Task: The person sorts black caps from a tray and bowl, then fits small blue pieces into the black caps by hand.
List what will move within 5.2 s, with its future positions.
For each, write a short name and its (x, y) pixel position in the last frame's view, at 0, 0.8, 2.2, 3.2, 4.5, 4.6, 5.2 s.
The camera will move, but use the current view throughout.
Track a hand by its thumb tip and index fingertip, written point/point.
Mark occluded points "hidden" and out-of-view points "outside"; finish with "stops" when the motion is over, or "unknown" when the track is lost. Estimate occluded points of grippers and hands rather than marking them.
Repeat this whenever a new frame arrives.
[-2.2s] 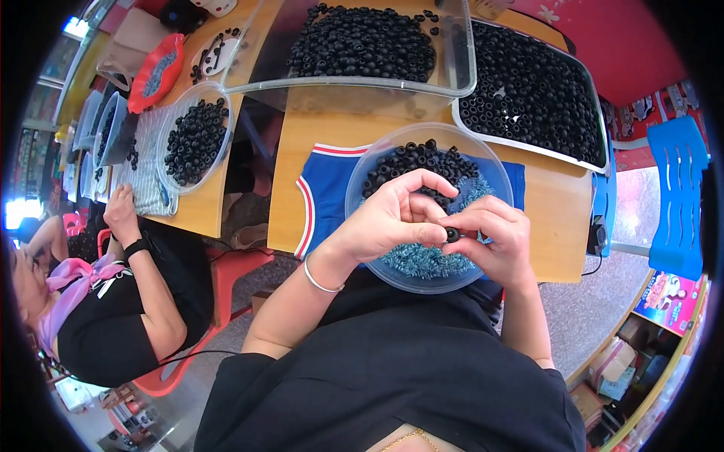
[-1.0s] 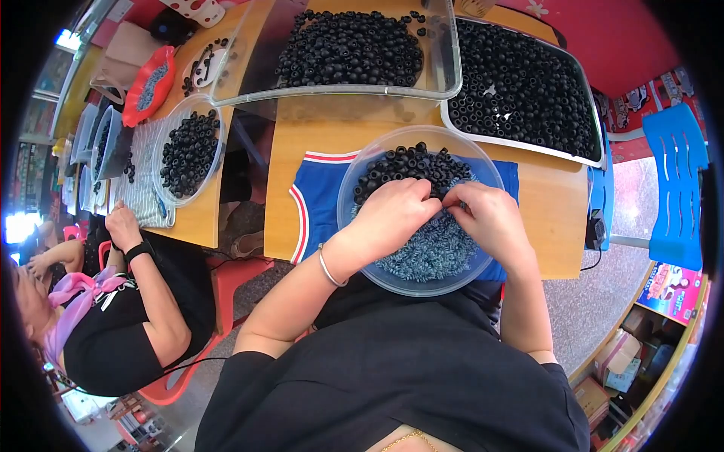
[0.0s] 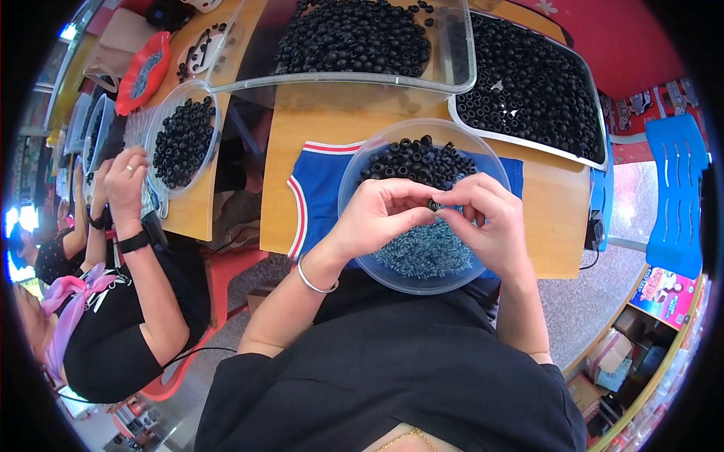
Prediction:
black cap: (433, 205) (425, 207) (430, 217) (435, 228) hidden hidden hidden
left hand: (430, 213)/(442, 198) (418, 215)/(435, 190) (417, 224)/(421, 207) (428, 224)/(438, 174) (416, 197)/(428, 182) (416, 190)/(428, 174) (434, 203)/(441, 182)
right hand: (443, 213)/(441, 198) (453, 197)/(453, 191) (435, 234)/(445, 221) (429, 239)/(431, 219) (471, 189)/(466, 177) (470, 188)/(463, 178) (457, 198)/(456, 182)

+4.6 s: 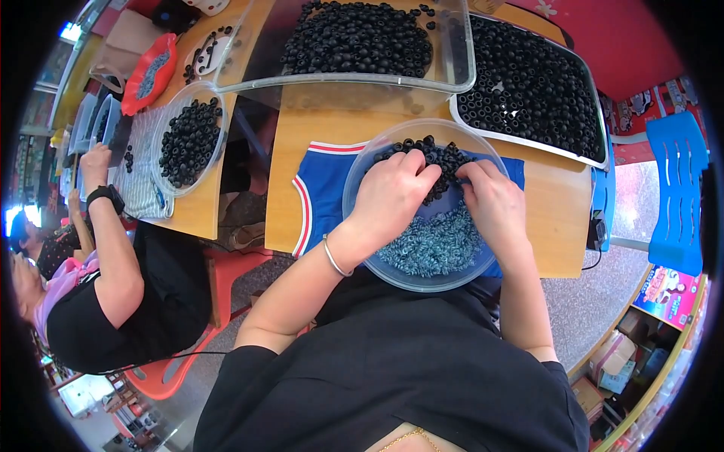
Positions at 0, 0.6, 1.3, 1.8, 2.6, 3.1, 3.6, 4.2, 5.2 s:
black cap: hidden hidden hidden (442, 197) (431, 193) (408, 179) (423, 191) (428, 201) (428, 207)
small blue piece: hidden (453, 187) (482, 177) (453, 197) hidden hidden hidden hidden hidden
left hand: (419, 188)/(430, 172) (437, 200)/(444, 180) (416, 190)/(425, 177) (443, 209)/(448, 189) (419, 194)/(431, 181) (398, 179)/(411, 165) (413, 191)/(423, 177) (417, 204)/(426, 189) (417, 203)/(430, 193)
right hand: (472, 186)/(465, 177) (459, 196)/(458, 180) (493, 179)/(485, 174) (460, 200)/(461, 190) (444, 206)/(446, 189) (430, 208)/(431, 196) (443, 203)/(448, 188) (434, 214)/(440, 200) (431, 222)/(434, 200)

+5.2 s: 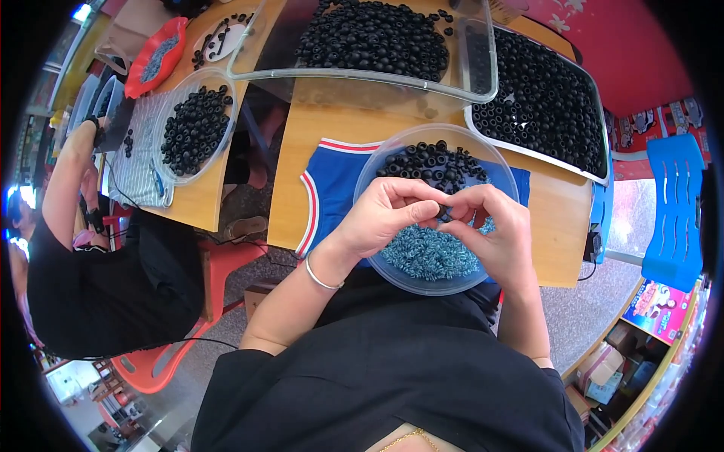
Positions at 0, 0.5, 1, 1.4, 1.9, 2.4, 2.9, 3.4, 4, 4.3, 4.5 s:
small black ring cap: hidden hidden hidden hidden hidden hidden (430, 200) (494, 187) hidden hidden hidden
left hand: (434, 207)/(446, 199) (436, 220)/(436, 189) (455, 192)/(446, 172) (421, 121)/(426, 104) (419, 219)/(425, 207) (420, 211)/(426, 195) (413, 203)/(418, 188) (413, 197)/(419, 185) (407, 195)/(412, 186) (412, 196)/(416, 186) (418, 198)/(421, 188)
right hand: (445, 227)/(451, 205) (438, 240)/(435, 211) (447, 224)/(456, 179) (476, 204)/(475, 181) (455, 211)/(455, 204) (442, 207)/(443, 199) (439, 211)/(441, 198) (488, 193)/(488, 180) (478, 196)/(476, 189) (478, 192)/(475, 186) (475, 189)/(471, 184)

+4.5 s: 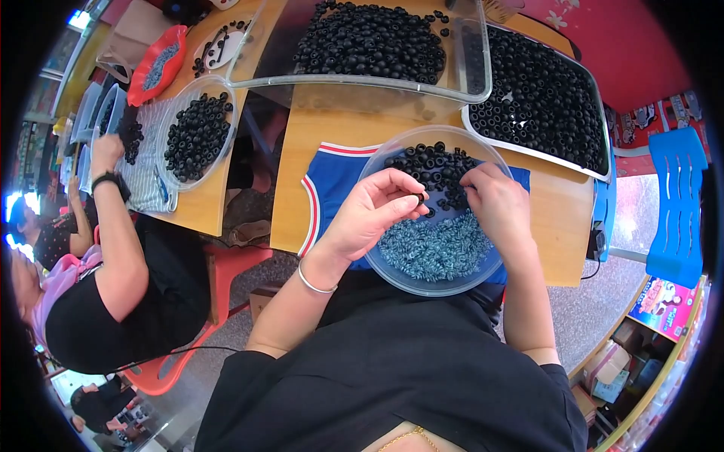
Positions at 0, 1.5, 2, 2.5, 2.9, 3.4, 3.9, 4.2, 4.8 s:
black cap: (420, 199) (437, 206) (440, 213) (435, 202) (440, 202) (446, 208) (451, 212) stops
small black ring cap: hidden hidden hidden (483, 192) (489, 200) (476, 209) (459, 218) (456, 219) hidden
small blue piece: hidden (455, 205) (443, 213) (436, 203) (441, 203) (449, 209) hidden hidden hidden
left hand: (414, 200)/(418, 190) (433, 208)/(440, 196) (433, 214)/(438, 202) (425, 204)/(431, 192) (429, 205)/(433, 192) (437, 211)/(442, 199) (439, 216)/(442, 203) stops
right hand: (474, 189)/(469, 184) (459, 215)/(464, 202) (448, 222)/(455, 208) (490, 199)/(485, 184) (488, 198)/(471, 190) (469, 218)/(473, 206) (456, 224)/(469, 215) (455, 227)/(466, 216) (452, 230)/(467, 221)

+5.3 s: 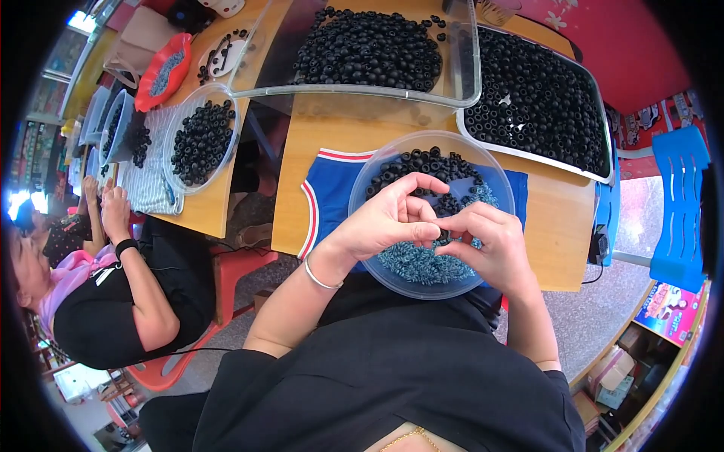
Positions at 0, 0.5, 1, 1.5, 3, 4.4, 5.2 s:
black cap: (442, 236) (451, 230) (456, 235) (476, 231) (362, 53) hidden hidden
left hand: (440, 231)/(445, 190) (447, 227)/(450, 185) (458, 233)/(460, 190) (477, 231)/(478, 192) (370, 62)/(373, 38) (419, 215)/(431, 199) (427, 221)/(438, 206)
right hand: (439, 250)/(442, 226) (446, 244)/(450, 216) (450, 244)/(455, 225) (470, 244)/(475, 220) (487, 209)/(494, 210) (487, 184)/(475, 181) (466, 210)/(462, 205)

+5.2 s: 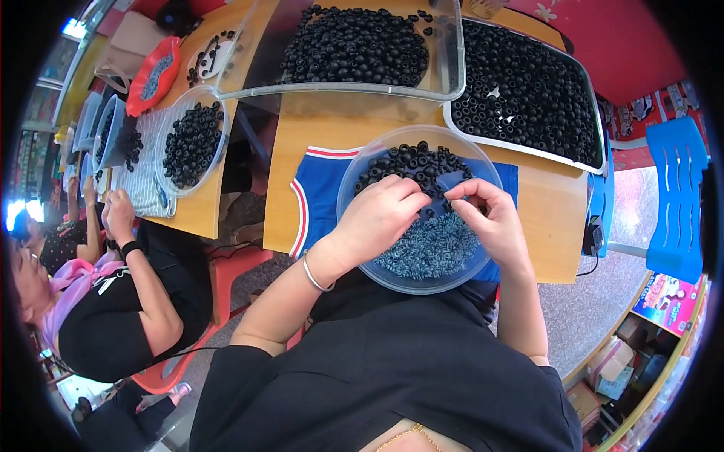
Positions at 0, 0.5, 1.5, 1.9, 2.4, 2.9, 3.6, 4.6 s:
black cap: hidden hidden (433, 216) (418, 203) (423, 205) (426, 206) stops
small black ring cap: hidden hidden hidden (464, 203) (464, 206) (464, 209) (455, 209) (436, 215)
small blue piece: (447, 201) (453, 201) (435, 217) hidden hidden hidden hidden hidden
right hand: (454, 204)/(450, 199) (458, 205)/(454, 199) (448, 217)/(451, 197) (468, 202)/(458, 189) (478, 197)/(457, 191) (461, 217)/(458, 200) (454, 216)/(450, 198) (437, 224)/(442, 209)

